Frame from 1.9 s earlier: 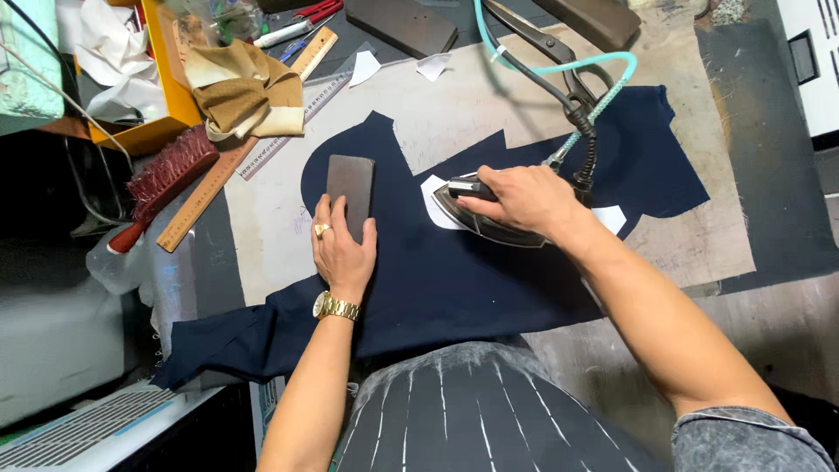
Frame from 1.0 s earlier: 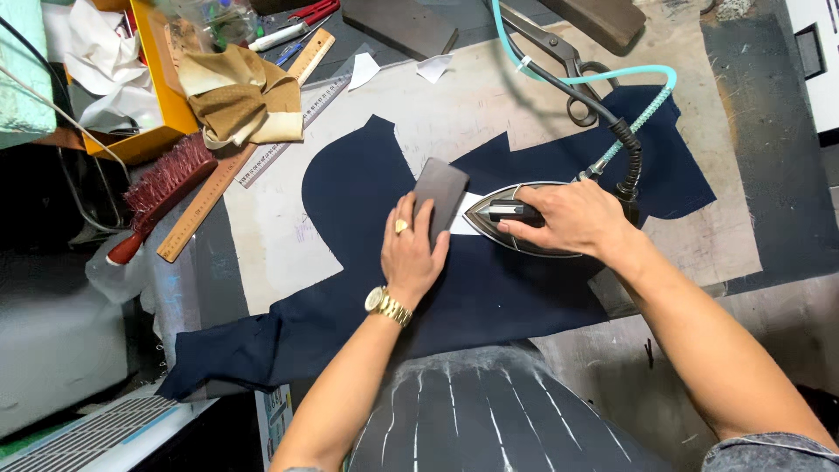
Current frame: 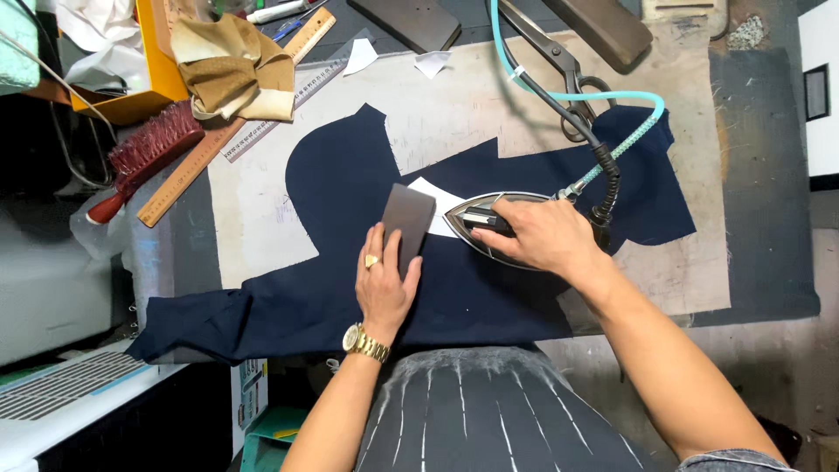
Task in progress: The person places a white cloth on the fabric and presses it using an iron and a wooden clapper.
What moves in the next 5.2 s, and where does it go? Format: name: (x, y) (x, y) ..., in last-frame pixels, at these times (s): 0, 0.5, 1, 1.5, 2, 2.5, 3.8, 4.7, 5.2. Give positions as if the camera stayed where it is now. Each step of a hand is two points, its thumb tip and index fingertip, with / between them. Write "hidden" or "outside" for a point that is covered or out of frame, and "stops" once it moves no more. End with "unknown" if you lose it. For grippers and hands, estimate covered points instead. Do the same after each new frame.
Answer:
brown rectangular clapper block: (402, 229) (351, 187) (340, 224) (340, 224) (340, 224) (365, 224) (417, 186) (390, 193) (368, 212)
left hand: (417, 256)/(397, 231) (375, 206)/(345, 184) (368, 196)/(361, 175) (375, 158)/(373, 147) (382, 170)/(369, 151) (388, 248)/(363, 225) (429, 213)/(410, 187) (407, 215)/(382, 192) (387, 233)/(362, 209)
right hand: (479, 236)/(499, 219) (478, 234)/(496, 213) (478, 235)/(496, 212) (479, 234)/(494, 212) (481, 236)/(496, 215) (482, 236)/(497, 213) (482, 237)/(495, 216) (480, 237)/(494, 213) (492, 214)/(508, 197)

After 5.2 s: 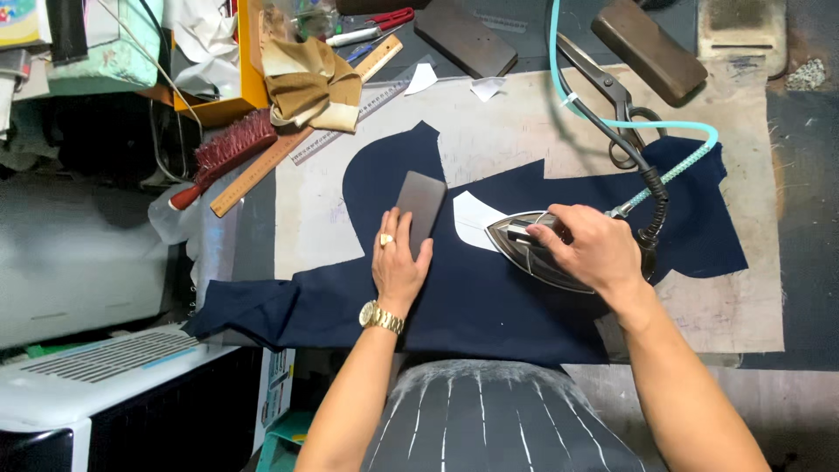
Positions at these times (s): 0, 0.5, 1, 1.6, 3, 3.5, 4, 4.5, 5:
brown rectangular clapper block: (416, 216) (386, 174) (422, 290) (417, 259) (417, 256) (389, 193) (411, 240) (459, 202) (473, 209)
left hand: (429, 240)/(409, 215) (401, 200)/(385, 174) (415, 314)/(424, 292) (418, 287)/(417, 264) (430, 279)/(409, 258) (403, 214)/(381, 190) (420, 266)/(405, 241) (464, 230)/(452, 203) (469, 236)/(464, 209)
right hand: (535, 226)/(551, 212) (455, 327)/(462, 308) (472, 347)/(483, 334) (507, 348)/(509, 344) (498, 329)/(504, 315) (467, 326)/(480, 309) (466, 318)/(478, 303) stops

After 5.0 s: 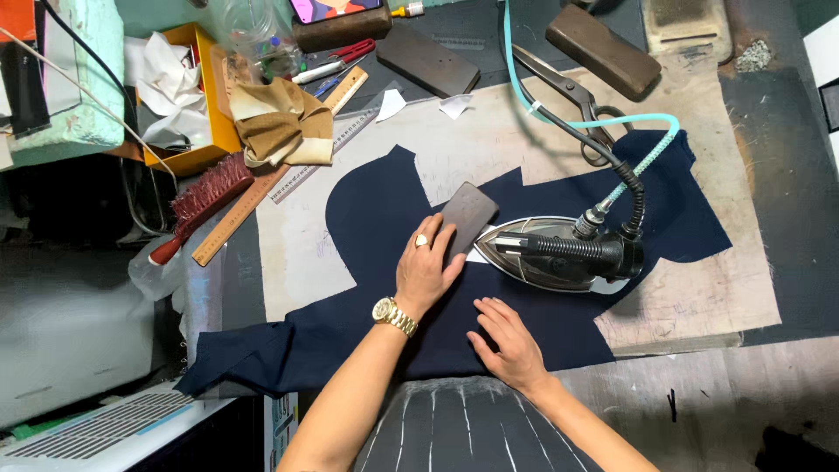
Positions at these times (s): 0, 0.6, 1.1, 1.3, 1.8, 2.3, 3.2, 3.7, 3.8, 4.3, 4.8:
brown rectangular clapper block: (460, 224) (440, 225) (407, 236) (431, 273) (520, 323) (583, 336) (420, 266) (363, 217) (360, 220) (405, 187) (392, 243)
left hand: (460, 252)/(451, 225) (445, 250)/(430, 225) (420, 262)/(401, 240) (436, 303)/(422, 279) (506, 350)/(513, 325) (563, 368)/(573, 342) (440, 285)/(409, 267) (386, 234)/(355, 214) (382, 239)/(351, 219) (421, 212)/(398, 184) (408, 267)/(384, 240)
right hand: (470, 334)/(477, 320) (471, 331)/(478, 318) (469, 329)/(478, 315) (476, 328)/(484, 315) (602, 338)/(614, 329) (646, 253)/(656, 224) (729, 222)/(711, 226) (503, 222)/(514, 212) (504, 212)/(516, 206) (502, 208)/(520, 200) (501, 208)/(521, 199)

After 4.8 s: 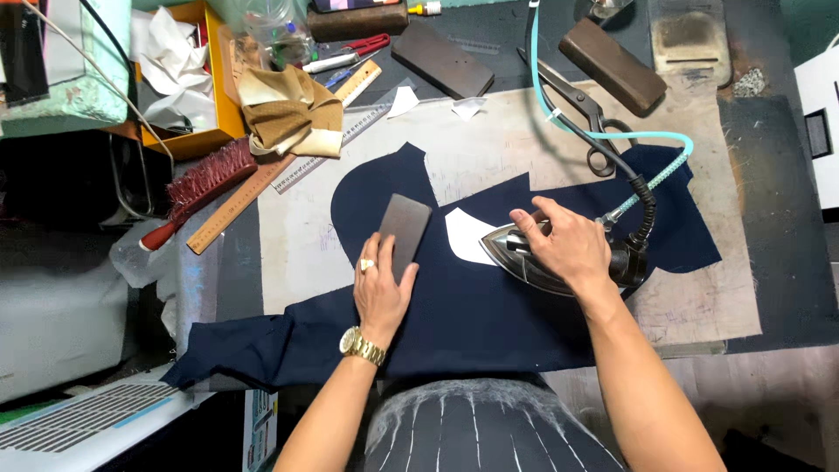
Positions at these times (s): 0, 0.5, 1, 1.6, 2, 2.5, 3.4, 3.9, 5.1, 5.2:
steam iron with black handle: (560, 257) (560, 257) (560, 259) (626, 269) (625, 277) (615, 266) (618, 270) (619, 268) (633, 271) (633, 271)
brown rectangular clapper block: (400, 240) (441, 228) (429, 255) (421, 254) (422, 254) (420, 253) (479, 268) (500, 234) (383, 228) (383, 228)
small white cloth piece: (468, 108) (468, 108) (468, 108) (468, 108) (468, 108) (468, 108) (468, 108) (468, 108) (486, 193) (484, 198)
left hand: (414, 265)/(392, 236) (456, 254)/(434, 227) (453, 276)/(425, 257) (447, 274)/(420, 259) (447, 274)/(420, 260) (447, 274)/(420, 260) (498, 296)/(478, 272) (508, 264)/(496, 233) (472, 188)/(468, 197) (470, 196)/(464, 202)
right hand: (516, 212)/(532, 204) (517, 226)/(524, 213) (516, 256)/(539, 244) (600, 303)/(619, 278) (590, 297)/(606, 274) (583, 286)/(601, 264) (590, 297)/(608, 275) (583, 296)/(594, 270) (512, 197)/(529, 173) (487, 206)/(489, 184)

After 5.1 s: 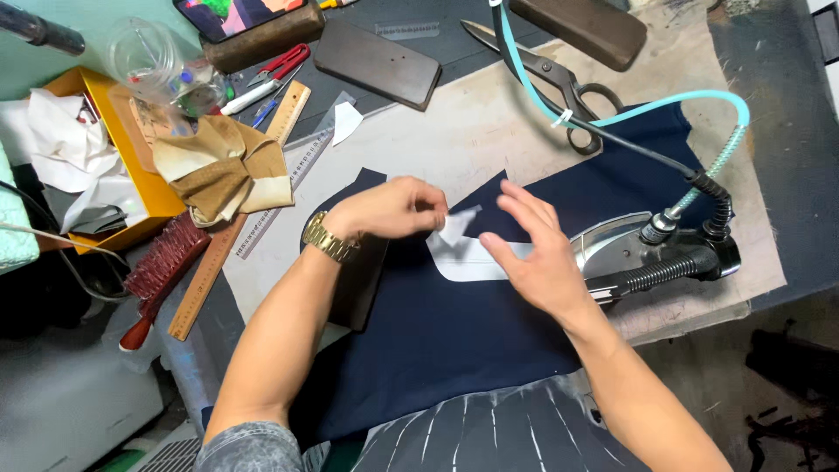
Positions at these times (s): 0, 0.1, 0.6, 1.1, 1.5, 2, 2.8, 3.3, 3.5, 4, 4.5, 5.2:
small white cloth piece: (456, 227) (455, 240) (444, 245) stops
thin metal tweezers: hidden hidden hidden hidden hidden hidden (312, 89) (319, 121) (322, 138) (422, 315) (422, 264) (424, 251)
left hand: (441, 221)/(439, 232) (440, 234)/(435, 243) (426, 247)/(425, 240) (444, 262)/(441, 241) (388, 211)/(386, 197) (289, 86)/(295, 87) (273, 91)/(281, 95) (289, 88)/(282, 93) (294, 131)/(296, 143) (423, 327)/(424, 335) (416, 275)/(420, 264) (415, 269)/(422, 254)
right hand: (485, 236)/(498, 204) (460, 245)/(457, 218) (457, 253)/(458, 240) (456, 245)/(460, 231) (457, 259)/(457, 250) (454, 276)/(455, 271) (455, 287)/(454, 280) (486, 309)/(484, 299) (474, 300)/(469, 287) (470, 317)/(466, 314) (445, 288)/(445, 272) (437, 279)/(442, 263)

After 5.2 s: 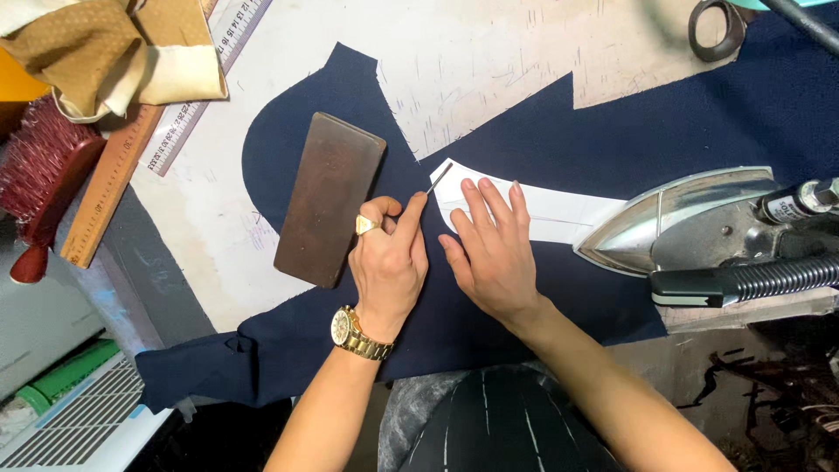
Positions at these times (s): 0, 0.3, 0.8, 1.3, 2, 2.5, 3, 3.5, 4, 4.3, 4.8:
thin metal tweezers: (426, 193) (425, 194) (425, 192) (433, 196) (429, 193) (449, 204) stops
left hand: (410, 218)/(423, 198) (410, 217)/(422, 196) (409, 217)/(424, 195) (416, 221)/(430, 200) (414, 215)/(427, 196) (432, 227)/(448, 204) stops
right hand: (440, 232)/(450, 211) (441, 233)/(451, 212) (452, 236)/(460, 219) (452, 233)/(461, 215) (451, 234)/(459, 216) (453, 233)/(460, 215) (452, 235)/(459, 215) (462, 229)/(470, 212) (462, 231)/(469, 216) (464, 229)/(473, 215) (489, 278)/(500, 262)

